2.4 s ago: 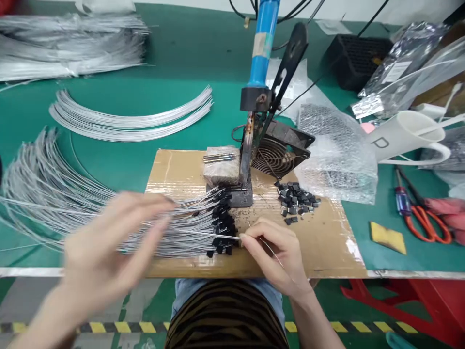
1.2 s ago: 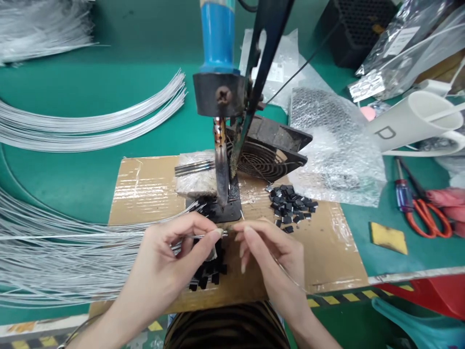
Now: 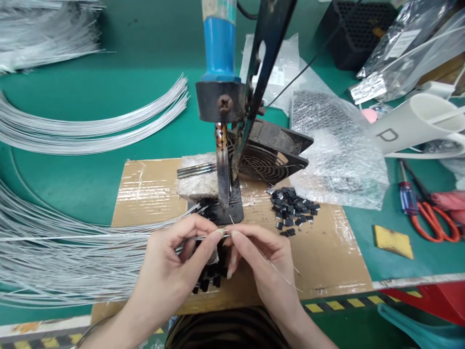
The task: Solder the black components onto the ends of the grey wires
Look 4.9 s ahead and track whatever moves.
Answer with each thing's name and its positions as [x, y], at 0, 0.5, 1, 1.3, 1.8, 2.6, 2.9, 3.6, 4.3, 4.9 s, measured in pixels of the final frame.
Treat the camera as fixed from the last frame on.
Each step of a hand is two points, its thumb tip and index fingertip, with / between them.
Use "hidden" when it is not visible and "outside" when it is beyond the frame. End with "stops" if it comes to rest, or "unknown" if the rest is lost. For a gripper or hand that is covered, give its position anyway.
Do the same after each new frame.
right hand: [233, 235]/[226, 233] [230, 234]/[225, 236] [231, 237]/[229, 244] [234, 234]/[226, 235] [232, 235]/[228, 240] [238, 230]/[227, 229] [230, 232]/[223, 234] [237, 227]/[226, 228] [227, 236]/[223, 234] [230, 237]/[230, 247]

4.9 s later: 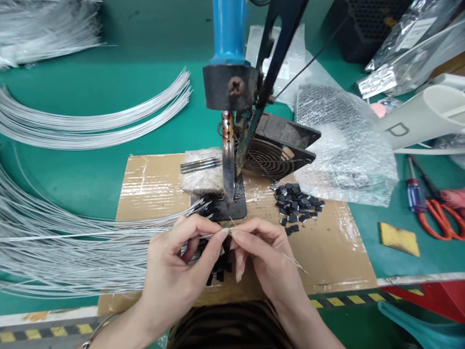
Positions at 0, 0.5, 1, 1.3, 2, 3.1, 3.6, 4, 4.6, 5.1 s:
grey wire pair: [109, 234] [109, 234] [109, 237] [108, 238] [108, 238] [118, 240] [114, 237] [112, 238] [109, 236] [112, 234]
thin solder wire: [270, 247] [269, 247] [270, 249] [269, 249] [270, 249] [347, 276] [333, 260] [286, 257] [277, 259] [283, 248]
small black component: [295, 228] [295, 228] [295, 228] [295, 228] [295, 228] [295, 229] [288, 230] [242, 231] [231, 234] [234, 227]
left hand: [221, 233]/[221, 243] [218, 232]/[219, 240] [221, 235]/[221, 241] [220, 235]/[220, 243] [220, 233]/[221, 241] [218, 233]/[218, 234] [217, 231]/[216, 234] [218, 230]/[219, 235] [224, 235]/[225, 244] [225, 229]/[224, 237]
right hand: [235, 232]/[234, 241] [235, 231]/[231, 238] [236, 233]/[232, 238] [235, 234]/[232, 240] [236, 232]/[230, 240] [300, 233]/[297, 229] [285, 233]/[291, 227] [245, 227]/[241, 224] [235, 231]/[230, 228] [269, 228]/[257, 201]

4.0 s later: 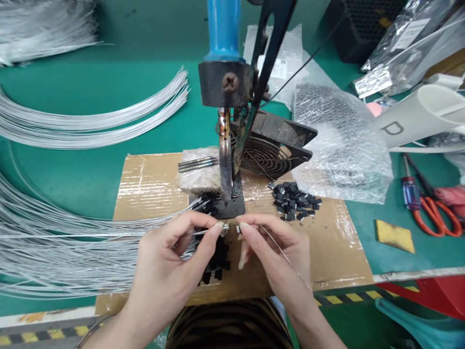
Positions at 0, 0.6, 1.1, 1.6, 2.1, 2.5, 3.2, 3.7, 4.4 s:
grey wire pair: [109, 237] [105, 235] [108, 233] [108, 229] [110, 224] [112, 217] [109, 214] [107, 215] [105, 216]
thin solder wire: [283, 254] [274, 256] [280, 245] [276, 259] [270, 254] stops
small black component: [239, 229] [228, 232] [231, 225] [230, 220] [229, 214] [228, 208] stops
left hand: [216, 228]/[217, 233] [221, 233]/[223, 242] [222, 227]/[221, 235] [223, 221]/[221, 228] [222, 216]/[221, 223] [222, 210]/[219, 218] [220, 207]/[222, 212] stops
right hand: [242, 225]/[238, 222] [233, 229]/[228, 226] [267, 226]/[255, 199] [253, 234]/[258, 247] [242, 229]/[250, 242] [241, 222]/[250, 235] stops

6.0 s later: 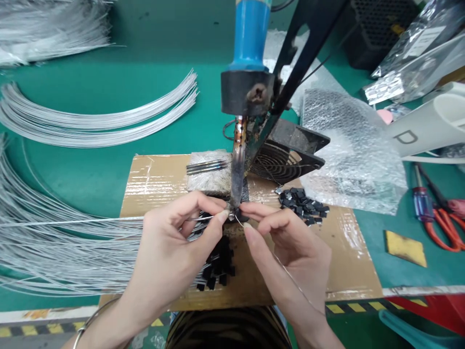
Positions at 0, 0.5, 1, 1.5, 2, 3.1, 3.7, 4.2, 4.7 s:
right hand: [248, 227]/[256, 241] [248, 225]/[256, 240] [246, 225]/[254, 240] [247, 225]/[253, 238] [247, 224]/[255, 239] [247, 225]/[252, 238] [247, 225]/[251, 236] stops

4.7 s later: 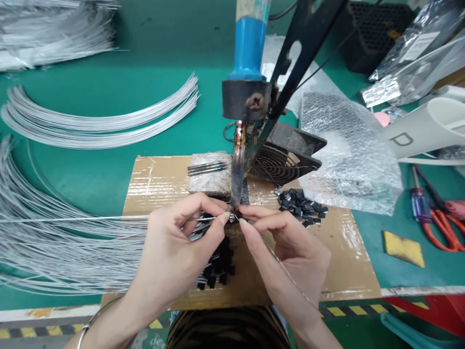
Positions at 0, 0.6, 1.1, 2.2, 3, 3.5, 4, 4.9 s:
grey wire pair: [113, 217] [112, 218] [111, 219] [106, 237] hidden hidden hidden hidden
thin solder wire: [278, 260] [279, 260] [278, 261] [310, 255] hidden hidden hidden [293, 279]
grey wire pair: hidden hidden hidden hidden [114, 140] [85, 131] [70, 211] [94, 252]
left hand: [229, 216]/[229, 223] [229, 216]/[231, 223] [229, 216]/[229, 223] [204, 230]/[209, 231] [164, 120]/[157, 112] [137, 107]/[139, 107] [134, 234]/[123, 246] [182, 252]/[177, 266]
right hand: [246, 225]/[248, 234] [245, 225]/[247, 233] [245, 225]/[246, 233] [302, 211]/[294, 218] [361, 223]/[317, 219] [349, 222]/[314, 220] [319, 237]/[295, 243] [237, 269]/[250, 274]

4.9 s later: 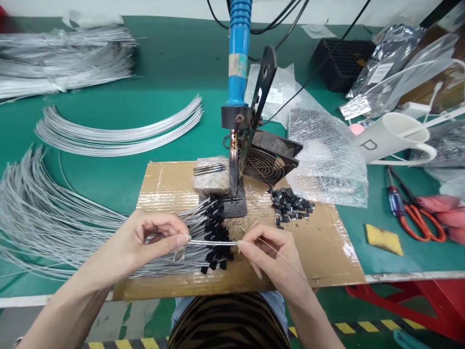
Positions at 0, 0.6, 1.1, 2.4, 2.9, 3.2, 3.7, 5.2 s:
thin solder wire: [280, 254] [273, 254] [278, 247] [267, 241] [268, 243] [268, 244] [265, 243] [268, 240]
grey wire pair: [124, 228] [136, 214] [139, 211] [137, 211] [137, 210] [136, 210] [138, 211] [138, 207]
left hand: [189, 236]/[184, 249] [231, 233]/[231, 245] [226, 230]/[226, 238] [226, 234]/[224, 248] [227, 231]/[225, 240] [224, 230]/[224, 238] [222, 225]/[222, 233] [224, 233]/[226, 242]
right hand: [234, 247]/[246, 255] [236, 237]/[239, 251] [257, 222]/[239, 229] [236, 232]/[232, 239] [238, 226]/[233, 232] [237, 224]/[233, 234] [236, 226]/[230, 228] [239, 230]/[237, 240]

